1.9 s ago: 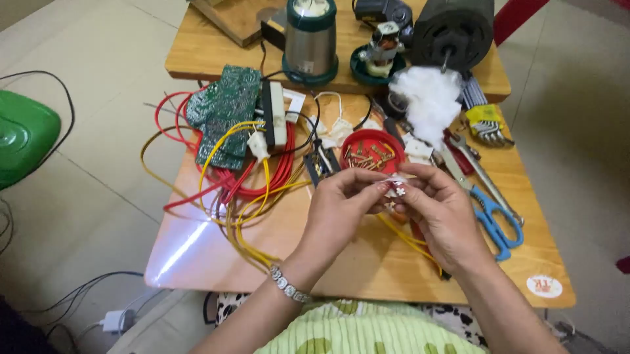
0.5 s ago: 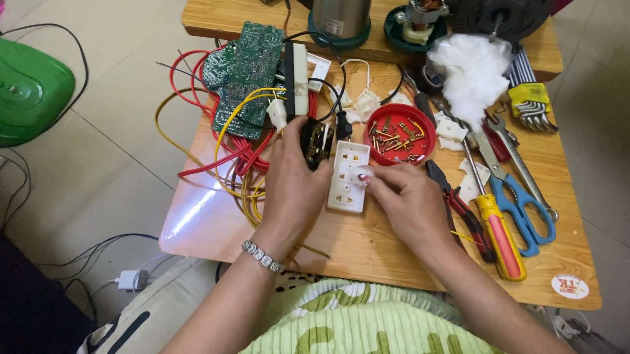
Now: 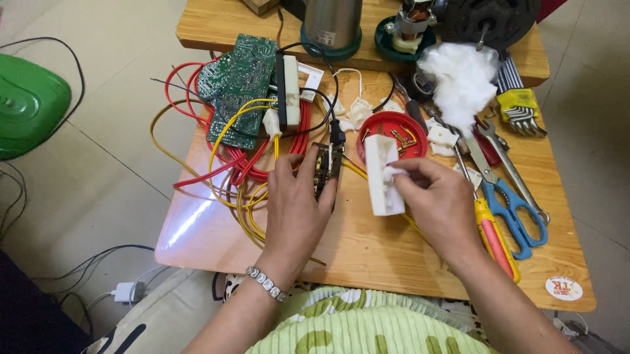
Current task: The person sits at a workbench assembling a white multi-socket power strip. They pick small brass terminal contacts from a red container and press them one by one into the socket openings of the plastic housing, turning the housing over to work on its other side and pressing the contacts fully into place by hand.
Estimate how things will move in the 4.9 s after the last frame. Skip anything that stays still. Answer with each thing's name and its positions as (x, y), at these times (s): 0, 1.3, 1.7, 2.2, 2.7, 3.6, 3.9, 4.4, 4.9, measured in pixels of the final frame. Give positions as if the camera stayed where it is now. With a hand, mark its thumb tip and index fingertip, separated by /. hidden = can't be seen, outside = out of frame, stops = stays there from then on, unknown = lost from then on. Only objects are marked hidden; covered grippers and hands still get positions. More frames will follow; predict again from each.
white plastic power strip housing: (383, 175) (374, 167) (372, 170) (372, 168) (368, 167) (367, 168) (368, 167) (371, 169) (374, 170)
small white cotton wad: (392, 173) hidden hidden hidden (373, 159) (368, 155) hidden hidden hidden
left hand: (334, 185)/(316, 146) (369, 171)/(372, 162) (362, 172)/(370, 161) (363, 172)/(374, 159) (346, 168)/(369, 158) (345, 166)/(371, 164) (347, 172)/(369, 166) (362, 174)/(368, 160) (356, 174)/(368, 161)
right hand: (399, 183)/(392, 169) (381, 179)/(382, 166) (385, 163)/(384, 156) (387, 154)/(385, 147) (382, 161)/(380, 156) (379, 154)/(378, 149) (371, 162)/(371, 154) (377, 156)/(381, 154) (374, 165)/(374, 158)

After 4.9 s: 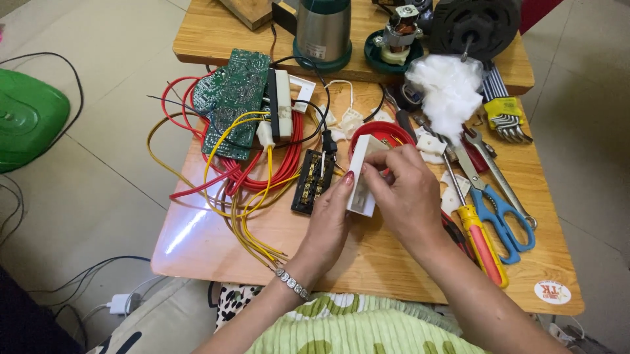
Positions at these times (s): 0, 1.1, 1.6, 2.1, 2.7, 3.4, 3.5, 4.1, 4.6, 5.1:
left hand: (347, 179)/(361, 167) (339, 179)/(364, 174) (348, 179)/(357, 164) (345, 179)/(352, 162) (345, 181)/(353, 165) (329, 176)/(341, 158) (330, 172)/(344, 158) (347, 176)/(338, 157) (351, 181)/(344, 161) (350, 178)/(344, 162)
right hand: (365, 170)/(365, 164) (377, 215)/(375, 207) (371, 207)/(373, 203) (368, 210)/(369, 206) (359, 206)/(359, 203) (410, 179)/(407, 173) (406, 182)/(404, 177) (371, 196)/(371, 186) (368, 191)/(367, 182) (372, 179)/(368, 171)

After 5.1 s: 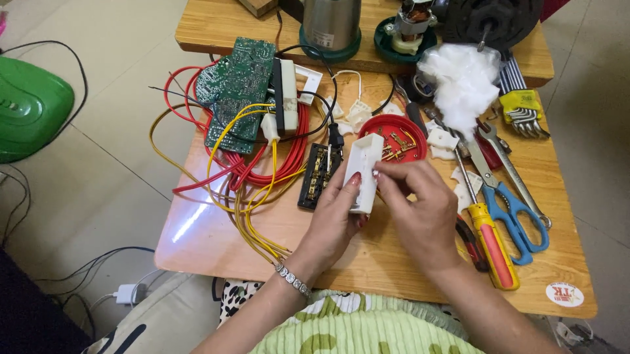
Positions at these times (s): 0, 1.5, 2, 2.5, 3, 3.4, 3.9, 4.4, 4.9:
white plastic power strip housing: (363, 174) (381, 194) (372, 186) (349, 183) (354, 185) (348, 180) (342, 175) (349, 178) (358, 174)
small white cotton wad: hidden (393, 147) (380, 159) (367, 171) (370, 175) (371, 177) (367, 179) (376, 184) (388, 173)
left hand: (356, 174)/(350, 157) (363, 176)/(372, 183) (356, 172)/(360, 183) (347, 181)/(353, 168) (355, 176)/(362, 168) (355, 179)/(364, 176) (360, 177)/(375, 184) (364, 177)/(377, 178) (337, 161)/(375, 169)
right hand: (380, 176)/(376, 167) (405, 147)/(403, 147) (386, 153)/(381, 150) (367, 186)/(361, 165) (377, 190)/(367, 178) (376, 187)/(366, 174) (370, 218)/(364, 179) (384, 202)/(372, 180) (399, 183)/(388, 174)

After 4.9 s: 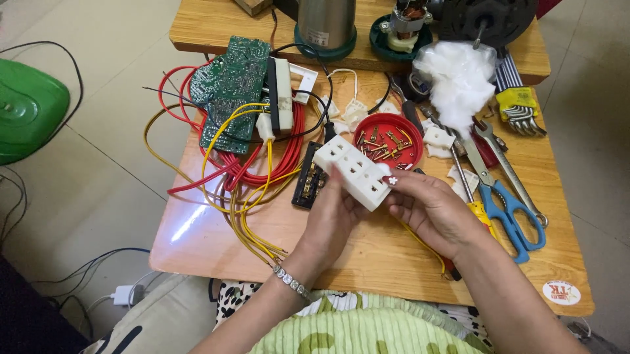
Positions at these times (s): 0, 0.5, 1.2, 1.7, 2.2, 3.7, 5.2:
white plastic power strip housing: (353, 172) (352, 177) (348, 178) (346, 177) (368, 185) (390, 198) (382, 204)
small white cotton wad: (383, 171) (384, 181) (387, 190) (370, 204) (365, 191) (399, 164) (386, 154)
left hand: (331, 160)/(370, 168) (340, 166)/(367, 171) (330, 164)/(365, 170) (333, 164)/(362, 171) (346, 175)/(374, 185) (396, 206)/(380, 169) (389, 206)/(383, 171)
right hand: (394, 181)/(383, 172) (391, 187)/(385, 184) (392, 201)/(396, 187) (377, 210)/(378, 198) (370, 200)/(371, 188) (399, 176)/(404, 166) (416, 161)/(395, 155)

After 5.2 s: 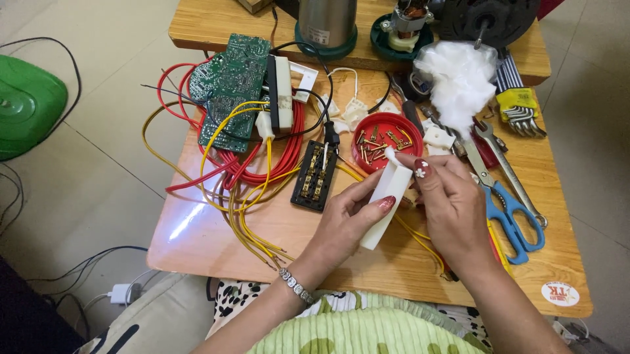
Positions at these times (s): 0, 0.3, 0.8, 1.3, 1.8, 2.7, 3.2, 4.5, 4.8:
white plastic power strip housing: (386, 205) (385, 203) (388, 195) (378, 192) (362, 180) (367, 182) (365, 180) (369, 180) (362, 179)
small white cotton wad: (391, 154) (391, 157) (390, 153) (387, 169) (384, 184) hidden hidden hidden hidden
left hand: (393, 206)/(386, 171) (389, 200)/(389, 169) (391, 196)/(379, 162) (379, 186)/(375, 160) (349, 170)/(374, 168) (339, 172)/(371, 166) stops
right hand: (420, 162)/(400, 155) (422, 169)/(407, 162) (408, 173)/(397, 179) (399, 179)/(387, 197) (388, 194)/(389, 188) (372, 161)/(371, 149) (381, 164)/(383, 156) (367, 182)/(369, 175) (382, 180)/(384, 174)

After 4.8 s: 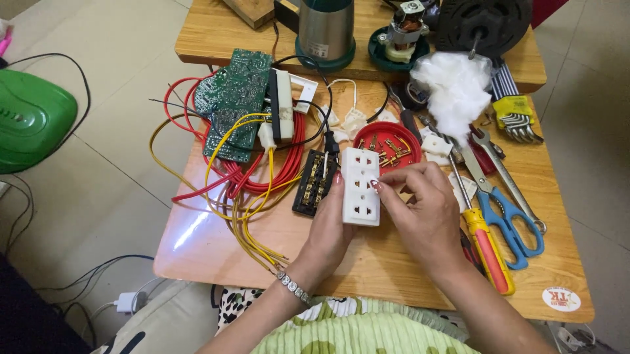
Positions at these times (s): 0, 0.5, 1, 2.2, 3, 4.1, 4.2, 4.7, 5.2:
right hand: (379, 188)/(381, 182) (375, 186)/(376, 179) (382, 192)/(381, 184) (383, 211)/(381, 204) (372, 222)/(371, 217) (371, 235)/(371, 223) (365, 231)/(366, 221) (367, 232)/(368, 223) (368, 230)/(371, 219)

